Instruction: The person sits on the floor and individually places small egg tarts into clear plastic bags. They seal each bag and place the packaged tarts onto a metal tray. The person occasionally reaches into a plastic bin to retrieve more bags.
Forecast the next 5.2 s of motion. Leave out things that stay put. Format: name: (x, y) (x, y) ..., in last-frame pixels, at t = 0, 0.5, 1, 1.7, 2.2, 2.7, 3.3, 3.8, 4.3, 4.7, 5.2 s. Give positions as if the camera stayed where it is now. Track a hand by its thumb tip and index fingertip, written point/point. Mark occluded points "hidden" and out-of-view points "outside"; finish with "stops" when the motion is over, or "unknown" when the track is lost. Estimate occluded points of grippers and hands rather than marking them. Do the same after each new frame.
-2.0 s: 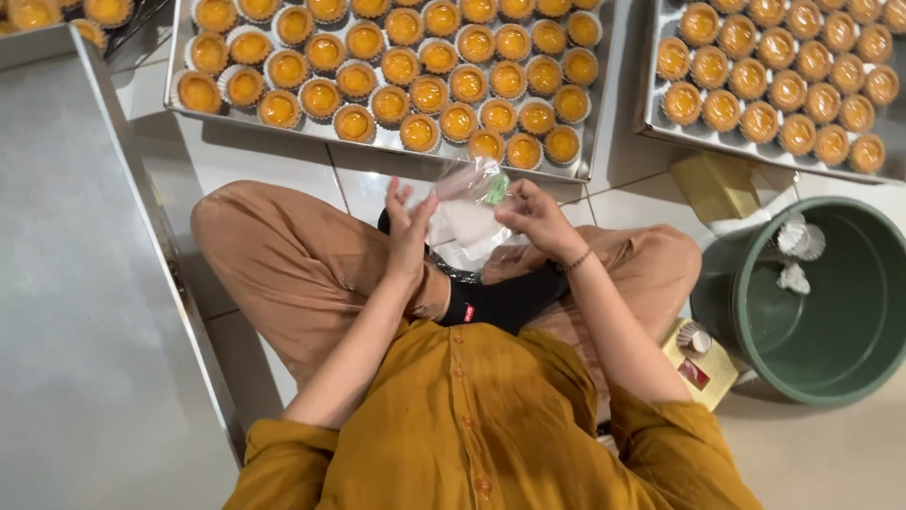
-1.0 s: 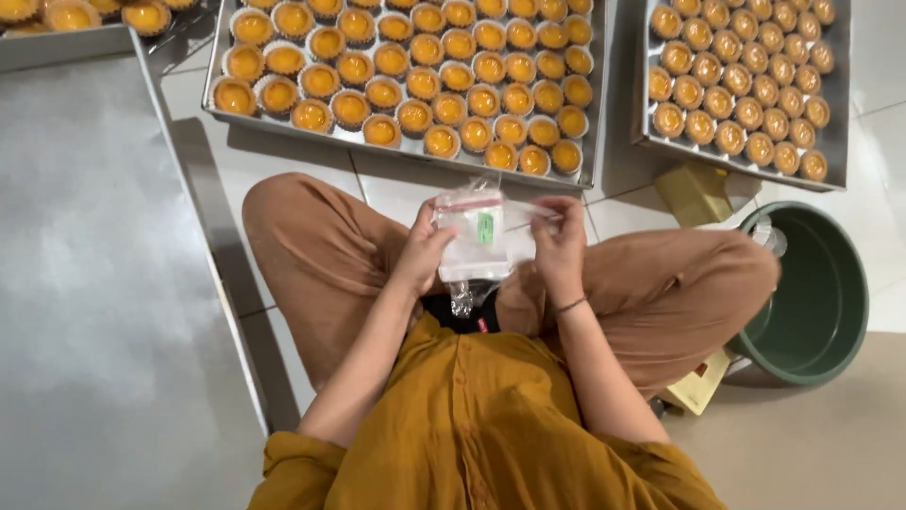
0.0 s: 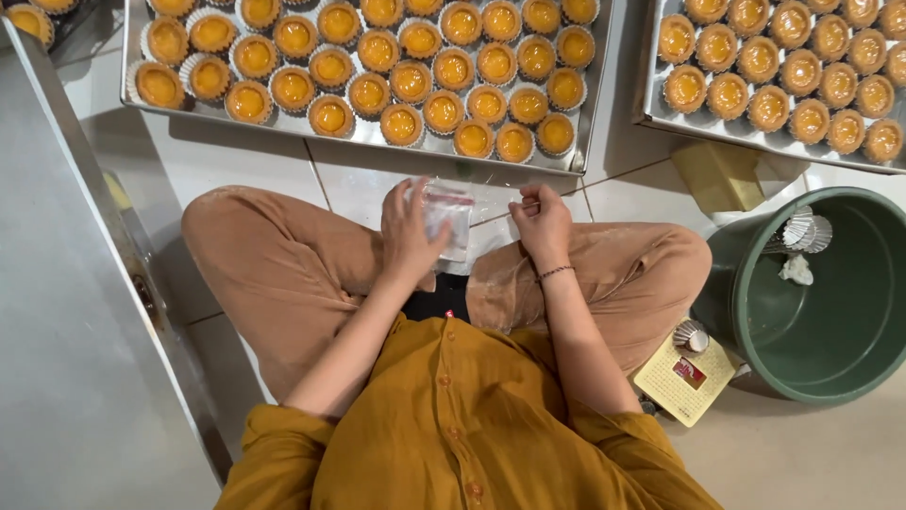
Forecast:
small bunch of clear plastic bags: hidden hidden hidden hidden hidden hidden (459, 212) (462, 285) (467, 301) (422, 273) (426, 277)
single clear plastic bag: hidden hidden hidden hidden hidden hidden hidden hidden hidden (510, 211) (500, 282)
small green label: (451, 191) (462, 169) (449, 170) stops
left hand: (446, 220)/(428, 181) (432, 257)/(449, 244) (431, 253)/(454, 225) (429, 244)/(435, 201) (430, 240)/(427, 193) (432, 239)/(428, 192) (468, 224)/(456, 207) (474, 295)/(491, 251) (477, 297)/(499, 258) (437, 266)/(444, 233) (393, 215)/(447, 222)
right hand: (513, 208)/(522, 195) (457, 195)/(459, 180) (771, 238)/(771, 232) (471, 219)/(477, 202) (473, 221)/(491, 186) (472, 222)/(482, 207) (481, 211)/(492, 190) (469, 251)/(472, 239) (475, 264)/(474, 253) (524, 215)/(539, 193) (488, 256)/(491, 246)

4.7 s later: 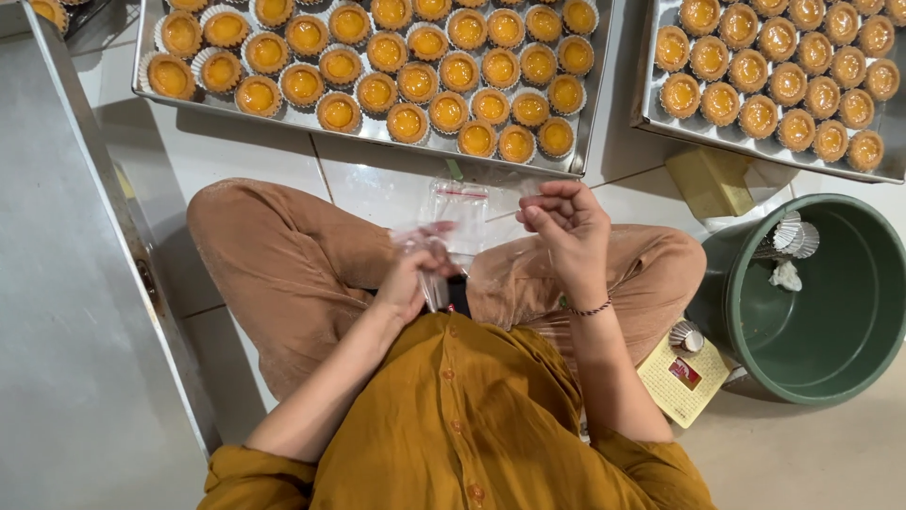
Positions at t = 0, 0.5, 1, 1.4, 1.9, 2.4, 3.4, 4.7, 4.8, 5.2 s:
small bunch of clear plastic bags: (428, 265) (430, 270) (458, 275) (425, 241) (439, 252) (438, 261) (438, 269) (425, 259) stops
single clear plastic bag: (515, 205) (505, 273) (516, 226) (492, 230) (489, 239) (458, 266) (473, 277) stops
left hand: (442, 258)/(449, 227) (400, 208)/(452, 218) (476, 279)/(482, 276) (468, 252)/(453, 219) (474, 260)/(473, 246) (455, 256)/(452, 283) (469, 275)/(461, 287) (464, 267)/(458, 252) (462, 264)/(454, 268) (456, 262)/(452, 278)
right hand: (529, 209)/(543, 189) (493, 247)/(496, 238) (527, 190)/(509, 196) (516, 209)/(502, 206) (497, 217)/(505, 255) (455, 269)/(459, 276) (465, 245)/(484, 269) (476, 258)/(478, 249) (475, 254)/(484, 253) (468, 274)/(469, 253)

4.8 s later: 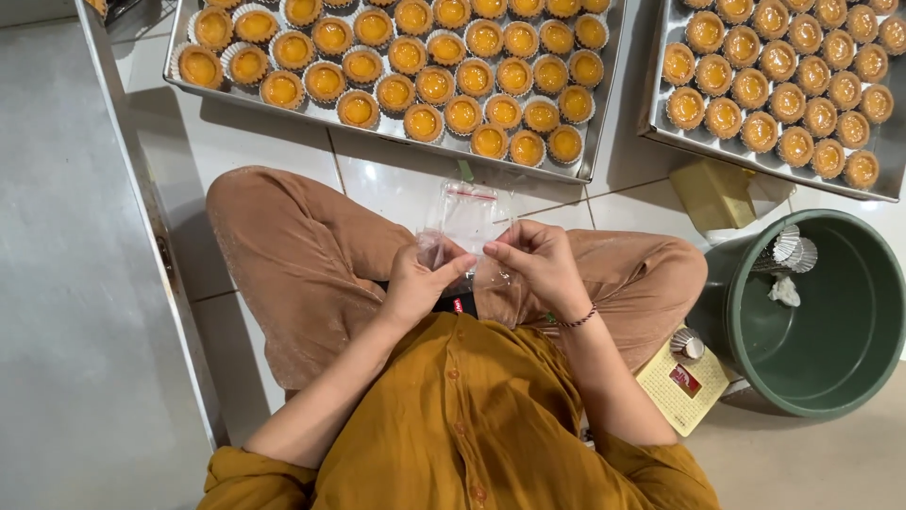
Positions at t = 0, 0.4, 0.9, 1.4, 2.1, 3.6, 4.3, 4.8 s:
small bunch of clear plastic bags: (436, 251) (435, 256) (406, 241) (414, 245) (421, 243) (415, 223) (415, 229) (432, 235)
single clear plastic bag: (488, 269) (486, 273) (507, 235) (486, 249) (476, 250) (495, 227) (503, 228) (482, 223)
egg tart: (565, 144) (565, 144) (565, 144) (565, 144) (565, 144) (499, 226) (504, 225) (480, 222)
left hand: (472, 257)/(464, 261) (467, 254)/(462, 270) (451, 252)/(444, 245) (454, 248)/(447, 243) (453, 251)/(453, 233) (441, 203)/(452, 204) (440, 207)/(452, 210) (459, 215)/(462, 209)
right hand: (485, 248)/(493, 248) (478, 266)/(480, 246) (491, 239)/(499, 237) (485, 244)/(514, 245) (480, 255)/(493, 255) (520, 219)/(519, 210) (517, 212)/(519, 207) (497, 203)/(501, 205)

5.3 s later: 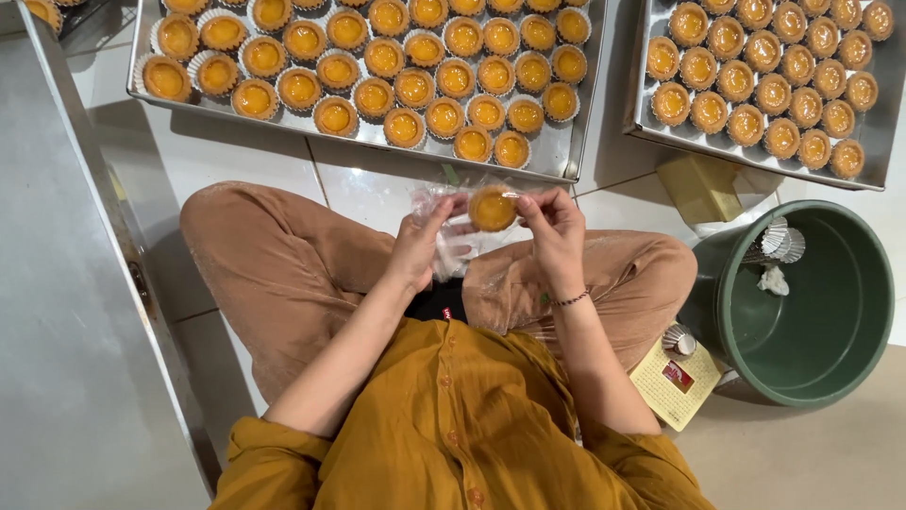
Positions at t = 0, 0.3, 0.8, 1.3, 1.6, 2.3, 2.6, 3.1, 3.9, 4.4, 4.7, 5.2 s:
small bunch of clear plastic bags: (437, 234) (440, 229) (441, 227) (447, 254) (450, 271) (412, 243) (435, 247) (420, 260) (425, 253) (395, 254) (409, 249) (413, 250)
single clear plastic bag: (491, 210) (488, 212) (481, 214) (554, 157) stops
single clear plastic bag: hidden hidden hidden hidden (475, 233) (498, 216) (472, 250) (439, 269) (462, 256) (466, 252) (478, 226) (470, 239)
egg tart: (493, 210) (488, 212) (481, 214) (556, 157) stops
left hand: (455, 198)/(466, 197) (476, 224)/(465, 202) (476, 223)/(467, 191) (450, 228)/(475, 207) (457, 249)/(496, 257) (439, 239)/(443, 245) (466, 243)/(461, 254) (439, 252)/(453, 276) (455, 255)/(447, 265) (395, 222)/(435, 242) (455, 254)/(445, 246) (446, 249)/(419, 203)
right hand: (520, 194)/(527, 205) (517, 201)/(529, 210) (512, 211)/(531, 221) (577, 146)/(589, 158) (482, 237)/(488, 186) (519, 207)/(522, 191) (474, 228)/(486, 237) (427, 265)/(442, 290) (465, 244)/(470, 235) (474, 255)/(473, 261) (484, 227)/(524, 218) (487, 238)/(506, 241)

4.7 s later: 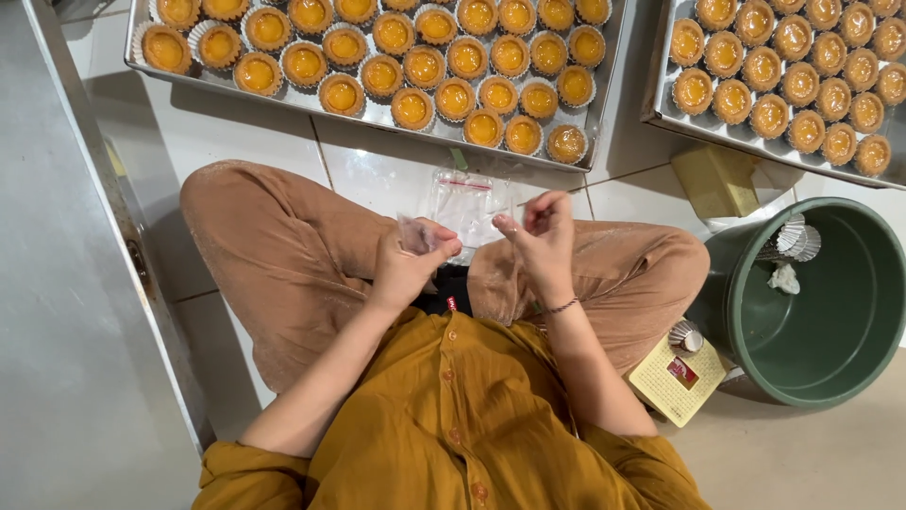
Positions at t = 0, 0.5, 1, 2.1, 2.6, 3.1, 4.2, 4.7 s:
small bunch of clear plastic bags: (416, 237) (421, 239) (413, 230) (390, 207) (396, 205) (411, 213) (417, 216) (434, 219)
single clear plastic bag: (488, 215) (480, 229) (479, 225) (494, 181) (486, 202) (479, 218) (478, 208) (472, 216)
egg tart: (524, 136) (524, 136) (524, 136) (522, 155) (492, 202) (480, 217) (481, 207) (471, 215)
left hand: (464, 243)/(454, 235) (455, 239)/(429, 189) (441, 226)/(447, 219) (423, 198)/(427, 195) (436, 202)/(436, 207) (455, 218)/(425, 226) (441, 198)/(447, 209) (463, 206)/(464, 204)
right hand: (494, 216)/(536, 208) (498, 228)/(517, 232) (480, 230)/(490, 231) (506, 171)/(523, 129) (516, 193)/(510, 172) (496, 198)/(497, 192) (500, 179)/(495, 186) (501, 190)/(507, 197)

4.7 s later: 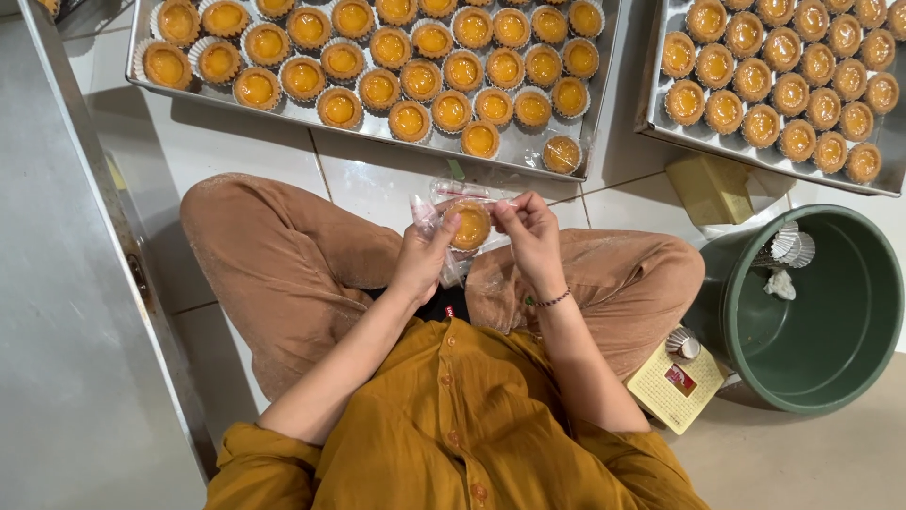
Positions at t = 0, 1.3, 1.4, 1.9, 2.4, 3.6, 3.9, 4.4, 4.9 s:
pack of clear plastic bags: (457, 221) (454, 225) (455, 224) (453, 236) (301, 279) (262, 315) (253, 326) (276, 325) (265, 326)
small bunch of clear plastic bags: (430, 229) (431, 206) hidden hidden hidden hidden hidden hidden hidden
single clear plastic bag: (469, 225) (532, 149) stops
egg tart: (467, 225) (532, 149) stops
small green label: (454, 169) (454, 169) (454, 169) (433, 177) (230, 204) (179, 251) (179, 251) (196, 243) hidden
left hand: (459, 217)/(460, 215) (422, 225)/(416, 188) (430, 226)/(432, 211) (445, 222)/(441, 218) (277, 257)/(279, 255) (299, 317)/(301, 301) (274, 307)/(207, 285) (282, 301)/(198, 287) (270, 313)/(247, 307)
right hand: (496, 200)/(503, 208) (470, 218)/(482, 199) (471, 224)/(485, 201) (459, 231)/(467, 210) (373, 297)/(394, 285) (278, 343)/(281, 331) (279, 345)/(271, 343) (202, 245)/(206, 234) (761, 188)/(767, 206)

